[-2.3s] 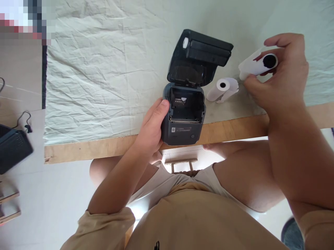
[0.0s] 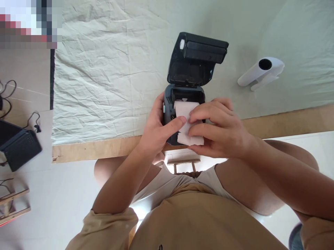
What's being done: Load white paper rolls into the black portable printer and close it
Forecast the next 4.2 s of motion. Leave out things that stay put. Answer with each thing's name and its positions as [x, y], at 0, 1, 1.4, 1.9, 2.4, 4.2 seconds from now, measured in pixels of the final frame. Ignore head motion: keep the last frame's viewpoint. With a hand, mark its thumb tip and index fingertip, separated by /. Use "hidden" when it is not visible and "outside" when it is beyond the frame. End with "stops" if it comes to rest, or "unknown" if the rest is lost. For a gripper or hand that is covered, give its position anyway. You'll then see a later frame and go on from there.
white paper roll with narrow core: [188, 115] [190, 133] [192, 131] [186, 131] [190, 113] [223, 88]
left hand: [186, 113]/[176, 98] [181, 104]/[181, 98] [168, 95]/[183, 93] [165, 93]/[169, 110] [172, 94]/[180, 102] [174, 98]/[180, 103]
right hand: [189, 137]/[194, 138] [192, 118]/[188, 87] [191, 117]/[189, 86] [191, 124]/[192, 85] [212, 91]/[215, 86] [241, 79]/[260, 41]

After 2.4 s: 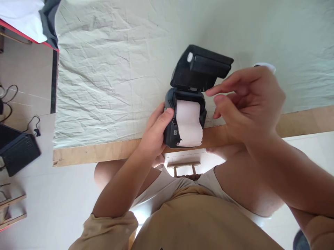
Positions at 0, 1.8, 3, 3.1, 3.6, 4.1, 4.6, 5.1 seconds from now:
white paper roll with narrow core: [188, 116] [220, 92] stops
white paper roll with wide core: [264, 67] [264, 67] [230, 92] [197, 108] [187, 117] [188, 121] [189, 136] [187, 137]
left hand: [171, 99]/[179, 106] [173, 102]/[179, 107] [178, 105]/[180, 105] [178, 104]/[179, 106] [177, 104]/[178, 107] [194, 127]/[173, 93] [192, 122]/[174, 97] [187, 111]/[182, 100]
right hand: [209, 95]/[212, 91] [237, 83]/[253, 48] [211, 112]/[224, 66] [194, 112]/[193, 109] [190, 120]/[197, 130] [214, 106]/[214, 76] [192, 114]/[217, 128] [187, 122]/[217, 126]

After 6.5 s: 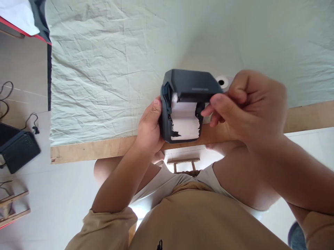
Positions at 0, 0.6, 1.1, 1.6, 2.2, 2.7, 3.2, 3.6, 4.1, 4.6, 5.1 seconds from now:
white paper roll with narrow core: [221, 83] [221, 83] [221, 83] [221, 83] [221, 83] [216, 87] [214, 85] [213, 87] [210, 89] [208, 91] [214, 83]
white paper roll with wide core: [185, 116] [186, 112] [298, 31] [265, 67] [258, 67] stops
left hand: [166, 94]/[169, 106] [162, 90]/[171, 108] [165, 92]/[176, 103] [155, 89]/[178, 99] [153, 83]/[176, 103] [156, 85]/[175, 105] [173, 97]/[178, 101] stops
right hand: [201, 97]/[241, 108] [194, 107]/[195, 111] [309, 20]/[265, 27] [237, 78]/[249, 68] [254, 76]/[257, 43] [211, 95]/[203, 78] [211, 94]/[203, 74] [211, 95]/[198, 74] [210, 91]/[197, 74] [209, 92]/[195, 82] [209, 93]/[210, 75]

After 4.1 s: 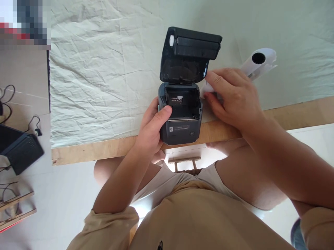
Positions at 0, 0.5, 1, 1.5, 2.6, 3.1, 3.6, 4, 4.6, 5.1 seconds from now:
white paper roll with narrow core: [207, 87] [205, 90] [210, 81] [212, 88] [207, 86] [181, 105] [182, 113] [182, 115] [185, 130] [184, 127]
left hand: [169, 98]/[174, 101] [170, 98]/[175, 101] [170, 99]/[175, 102] [170, 99]/[174, 103] [171, 99]/[174, 102] [172, 100]/[174, 101] [181, 108]/[170, 97] [187, 119]/[170, 97] [177, 101]/[177, 101] [158, 93]/[173, 94]
right hand: [208, 90]/[195, 73] [207, 91]/[192, 81] [207, 91]/[207, 73] [206, 98]/[202, 83] [209, 94]/[195, 79] [189, 95]/[180, 104] [173, 136]/[173, 125] [207, 90]/[202, 44] [189, 116]/[181, 85] [188, 113]/[181, 81]

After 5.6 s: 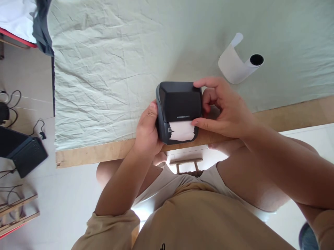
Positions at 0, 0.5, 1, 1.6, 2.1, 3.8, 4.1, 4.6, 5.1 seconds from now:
white paper roll with narrow core: [182, 130] [185, 112] [237, 74] [215, 87] [209, 88] stops
white paper roll with wide core: [246, 68] [246, 68] [246, 68] [246, 68] [246, 68] [284, 45] [187, 100] [180, 114] [181, 118]
left hand: [153, 90]/[167, 107] [162, 93]/[169, 106] [159, 93]/[168, 103] [156, 90]/[169, 100] [155, 89]/[171, 101] [171, 100]/[175, 104] [171, 98]/[174, 102] [169, 99]/[171, 100] [182, 113]/[169, 100]
right hand: [187, 123]/[186, 92] [192, 93]/[201, 103] [219, 91]/[219, 91] [198, 97]/[206, 89] [245, 65]/[255, 33] [232, 78]/[252, 26] [193, 100]/[185, 102] [187, 115]/[186, 125] [221, 92]/[214, 81]

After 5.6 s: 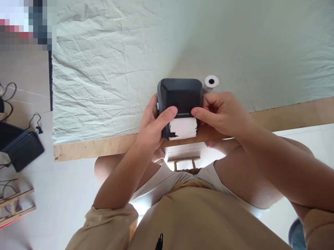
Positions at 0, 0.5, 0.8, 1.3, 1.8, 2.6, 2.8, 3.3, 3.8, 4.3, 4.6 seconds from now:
white paper roll with narrow core: [210, 84] [210, 84] [210, 84] [210, 84] [210, 84] [210, 84] [210, 84] [211, 91] [210, 87] [179, 100] [179, 109]
white paper roll with wide core: [183, 126] [181, 123] [179, 128] [182, 109] [285, 44] [241, 65] stops
left hand: [176, 99]/[175, 97] [151, 85]/[168, 98] [156, 89]/[163, 106] [162, 89]/[171, 105] [158, 88]/[173, 105] [158, 90]/[172, 105] [159, 90]/[173, 102] [158, 90]/[173, 103] [168, 94]/[175, 100] [169, 95]/[174, 99] [173, 98]/[170, 98]
right hand: [182, 112]/[209, 118] [188, 114]/[205, 111] [185, 122]/[205, 109] [193, 97]/[193, 103] [262, 44]/[253, 38] [230, 81]/[241, 43] [230, 82]/[234, 53] [209, 102]/[197, 83] [205, 96]/[198, 75] [192, 95]/[186, 103] [179, 130]/[182, 132]

